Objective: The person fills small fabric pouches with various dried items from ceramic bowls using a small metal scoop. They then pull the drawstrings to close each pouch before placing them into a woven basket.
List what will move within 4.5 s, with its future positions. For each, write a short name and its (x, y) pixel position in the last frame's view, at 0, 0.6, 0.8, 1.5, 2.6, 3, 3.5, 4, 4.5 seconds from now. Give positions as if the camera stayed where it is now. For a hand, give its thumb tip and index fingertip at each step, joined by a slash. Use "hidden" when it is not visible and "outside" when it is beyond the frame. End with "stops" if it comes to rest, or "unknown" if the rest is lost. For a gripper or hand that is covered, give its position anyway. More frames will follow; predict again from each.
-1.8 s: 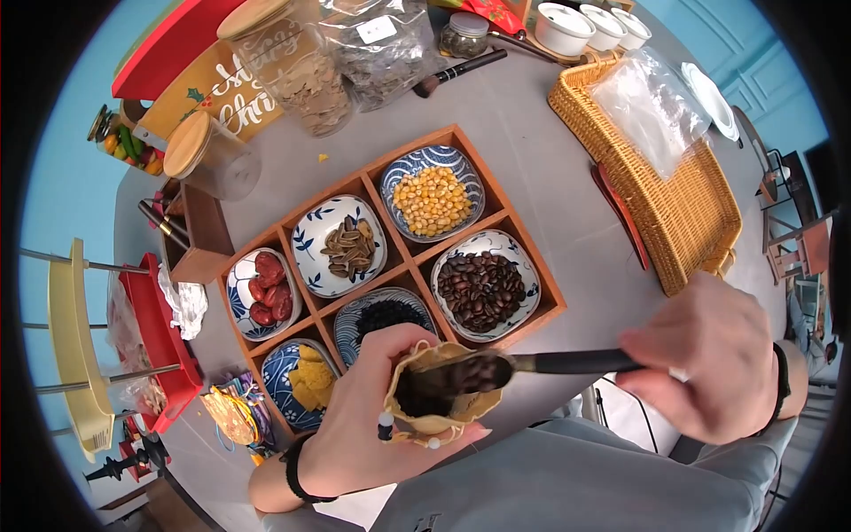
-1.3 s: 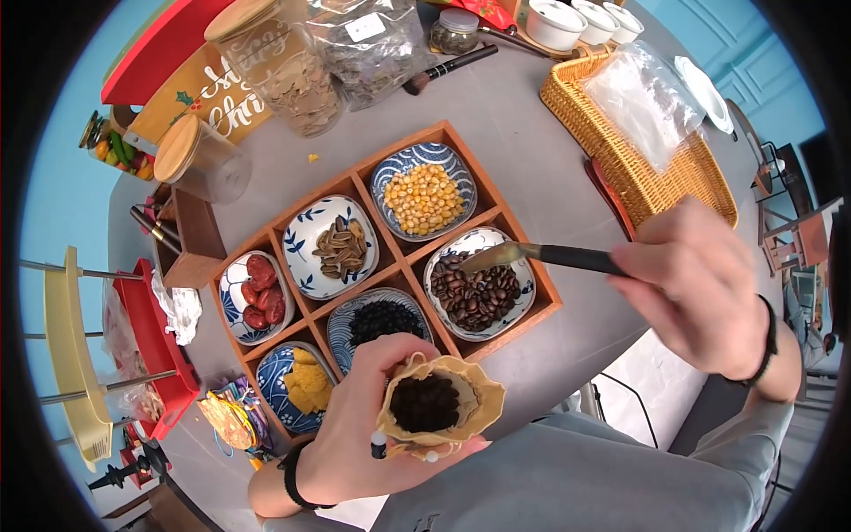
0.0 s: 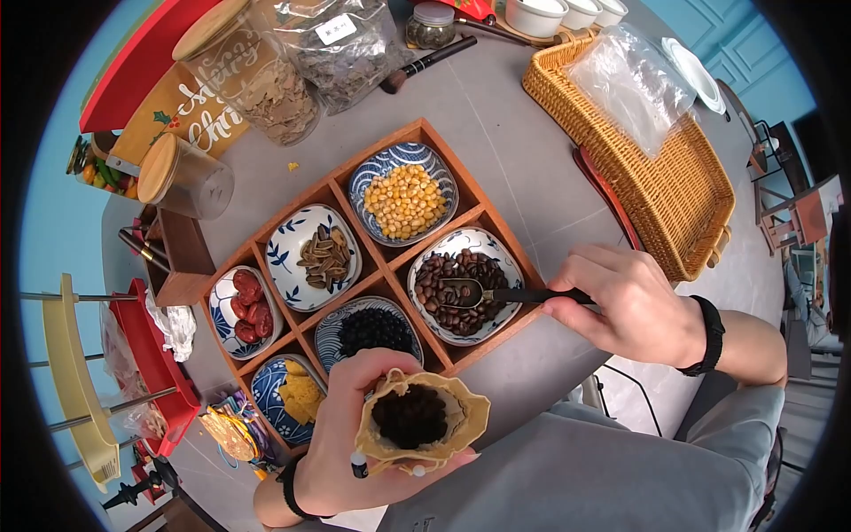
metal scoop with black handle: (516, 295) (549, 287) (555, 348) (569, 281) (524, 278) (509, 272) (515, 294) (535, 284) (536, 368)
beige drawstring pouch with green embroidery: (420, 422) (411, 403) (412, 404) (414, 408) (412, 414) (410, 415) (411, 416) (412, 407) (417, 402)
left hand: (468, 461)/(402, 359) (463, 441)/(394, 352) (461, 440)/(391, 346) (464, 446)/(394, 357) (468, 454)/(392, 354) (462, 449)/(395, 359) (466, 451)/(393, 358) (463, 444)/(394, 355) (464, 448)/(401, 351)
right hand: (556, 309)/(569, 293) (606, 309)/(623, 287) (620, 371)/(645, 331) (622, 291)/(647, 261) (566, 289)/(584, 272) (558, 296)/(574, 277) (556, 312)/(574, 295) (577, 308)/(594, 288) (608, 389)/(638, 346)

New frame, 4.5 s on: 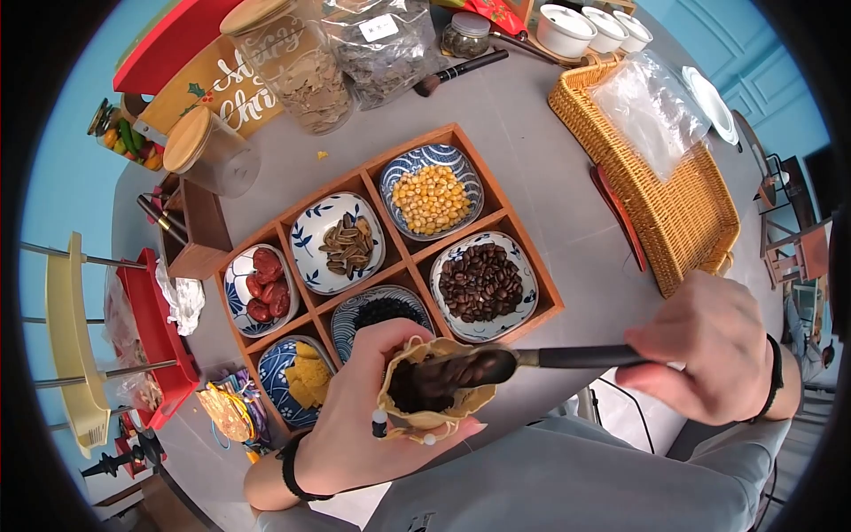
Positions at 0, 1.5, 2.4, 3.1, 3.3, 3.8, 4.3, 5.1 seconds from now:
metal scoop with black handle: (552, 358) (553, 276) (526, 284) (587, 311) (538, 367) (554, 271) (542, 258) (530, 296)
beige drawstring pouch with green embroidery: (432, 388) (433, 402) (428, 403) (429, 389) (433, 396) (454, 447) (416, 464) (391, 422)
left hand: (471, 439)/(423, 336) (473, 450)/(417, 342) (473, 443)/(422, 344) (473, 432)/(417, 338) (478, 439)/(425, 341) (475, 483)/(463, 390) (470, 444)/(476, 390) (473, 494)/(439, 362)
right hand: (615, 381)/(645, 341) (603, 286)/(615, 263) (565, 300)/(578, 289) (645, 327)/(664, 310) (608, 393)/(632, 359) (610, 301)/(625, 283) (606, 289)/(611, 275) (571, 315)/(585, 300)

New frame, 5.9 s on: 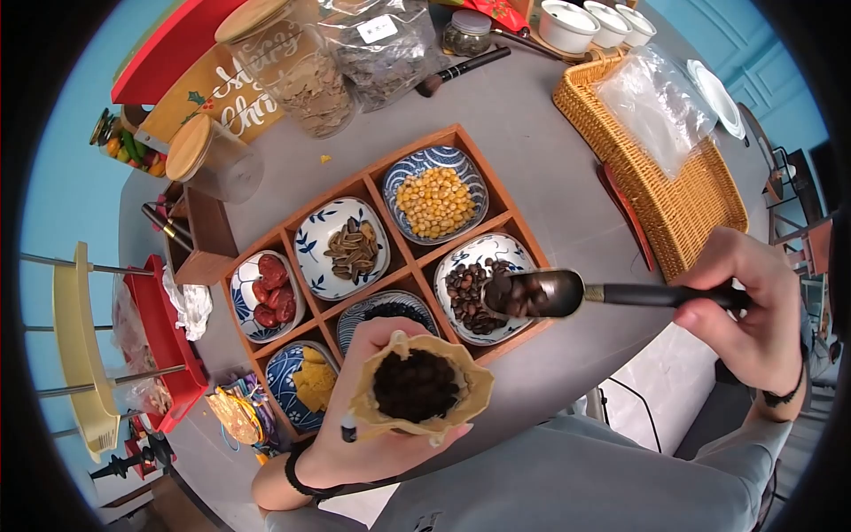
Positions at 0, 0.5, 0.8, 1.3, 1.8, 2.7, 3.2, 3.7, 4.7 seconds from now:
metal scoop with black handle: (617, 294) (610, 331) (555, 264) (564, 259) (539, 306) (579, 286) (557, 413) (575, 300) (530, 258)
beige drawstring pouch with green embroidery: (419, 388) (436, 418) (376, 427) (376, 423) (370, 427) (386, 398) (421, 401) (391, 407) (377, 416)
left hand: (460, 432)/(421, 339) (466, 433)/(427, 350) (451, 443)/(405, 355) (455, 438)/(403, 352) (449, 443)/(406, 357) (459, 424)/(397, 339) (475, 439)/(422, 342) (458, 432)/(392, 346) (456, 434)/(385, 343)
right hand: (668, 322)/(693, 299) (676, 385)/(714, 345) (614, 295)/(622, 279) (609, 288)/(616, 279) (582, 340)/(597, 317) (623, 310)/(640, 299) (626, 441)/(678, 394) (612, 286)/(631, 273) (577, 267)/(585, 239)

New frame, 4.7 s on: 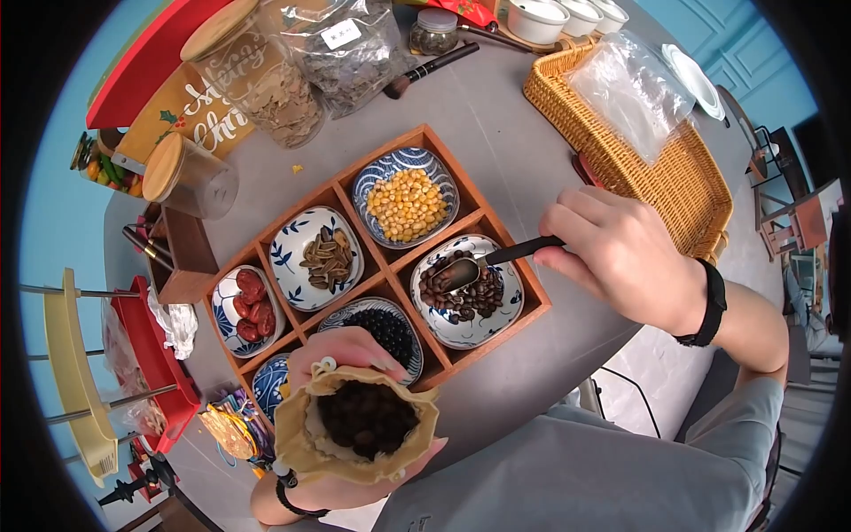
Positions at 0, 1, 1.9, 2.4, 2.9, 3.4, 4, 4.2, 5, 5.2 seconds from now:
metal scoop with black handle: (503, 255) (557, 251) (649, 291) (557, 206) (535, 218) stops
beige drawstring pouch with green embroidery: (358, 426) (362, 413) (417, 442) (362, 477) (443, 502) (494, 472) (490, 424) (486, 421) (481, 416) (478, 422)
left hand: (440, 439)/(359, 353) (439, 433)/(362, 350) (467, 442)/(390, 387) (480, 521)/(383, 418) (481, 494)/(404, 490) (519, 466)/(454, 454) (480, 450)/(468, 423) (475, 449)/(460, 416) (446, 446)/(436, 436) (439, 453)/(429, 449)
right hand: (553, 261)/(560, 232) (612, 265)/(625, 244) (691, 325)/(719, 281) (608, 263)/(584, 244) (577, 273)/(561, 253) (510, 467)/(494, 446) (508, 416)/(486, 392) (511, 415)/(492, 388) (520, 400)/(521, 382) (529, 398)/(540, 386)

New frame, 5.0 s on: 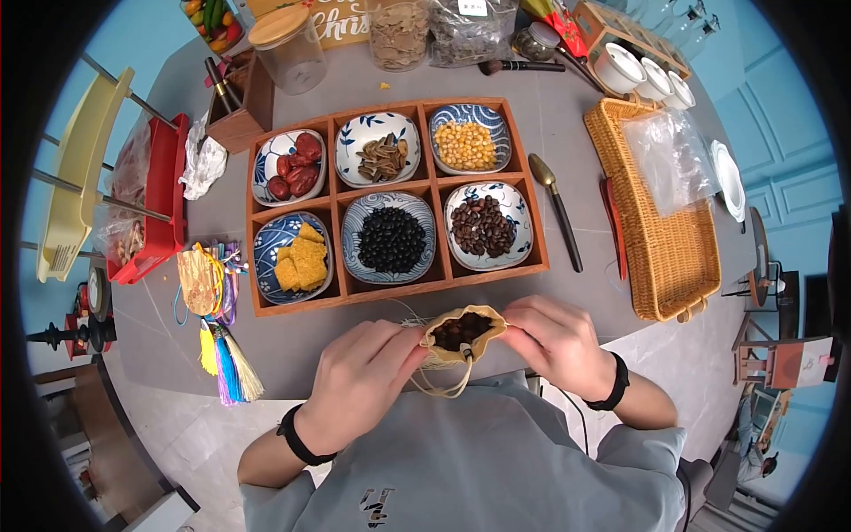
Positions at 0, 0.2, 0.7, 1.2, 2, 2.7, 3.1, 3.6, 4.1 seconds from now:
beige drawstring pouch with green embroidery: (463, 335) (458, 339) (448, 335) (447, 331) (510, 334) (532, 294) (735, 137) (697, 235) (699, 260)
left hand: (419, 353)/(417, 335) (409, 358)/(405, 347) (368, 354)/(361, 353) (364, 351)/(359, 354) (468, 296)/(450, 316) (416, 168)/(475, 177) (357, 202)/(424, 206) (322, 302)/(370, 290) (307, 302)/(353, 291)
right hand: (499, 336)/(507, 320) (509, 335)/(521, 329) (537, 333)/(550, 331) (536, 339)/(546, 338) (599, 281)/(482, 245) (573, 264)/(518, 246) (764, 132)/(729, 116) (705, 239)/(697, 228) (705, 262)/(712, 249)

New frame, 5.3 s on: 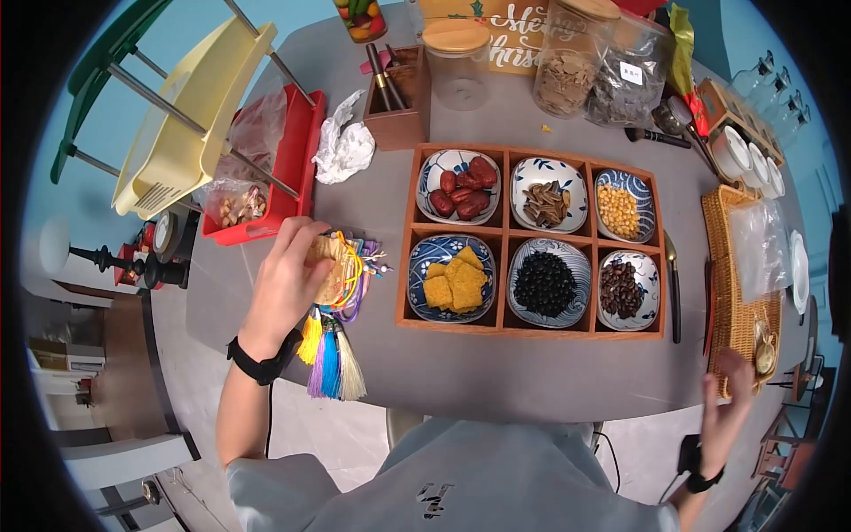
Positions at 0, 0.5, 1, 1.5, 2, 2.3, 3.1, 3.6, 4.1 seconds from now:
metal scoop with black handle: (674, 286) (674, 286) (674, 286) (674, 286) (674, 286) (674, 286) (674, 286) (674, 286) (701, 281)
gold patterned pouch with yellow cord: (330, 269) (329, 273) (382, 382) (594, 429) (575, 431) (567, 431) (593, 450) (566, 439) (528, 392)
left hand: (327, 265)/(325, 229) (326, 263)/(314, 247) (366, 404)/(357, 396) (550, 448)/(571, 442) (564, 484)/(666, 385) (570, 447)/(641, 386) (565, 452)/(622, 396) (556, 447)/(596, 380) (544, 435)/(584, 319)
right hand: (709, 376)/(719, 360) (626, 392)/(636, 378) (600, 438)/(616, 416) (603, 446)/(604, 436) (598, 441)/(608, 436) (589, 440)/(597, 423) (700, 377)/(718, 349) (677, 321)/(696, 298) (707, 307)/(713, 299)

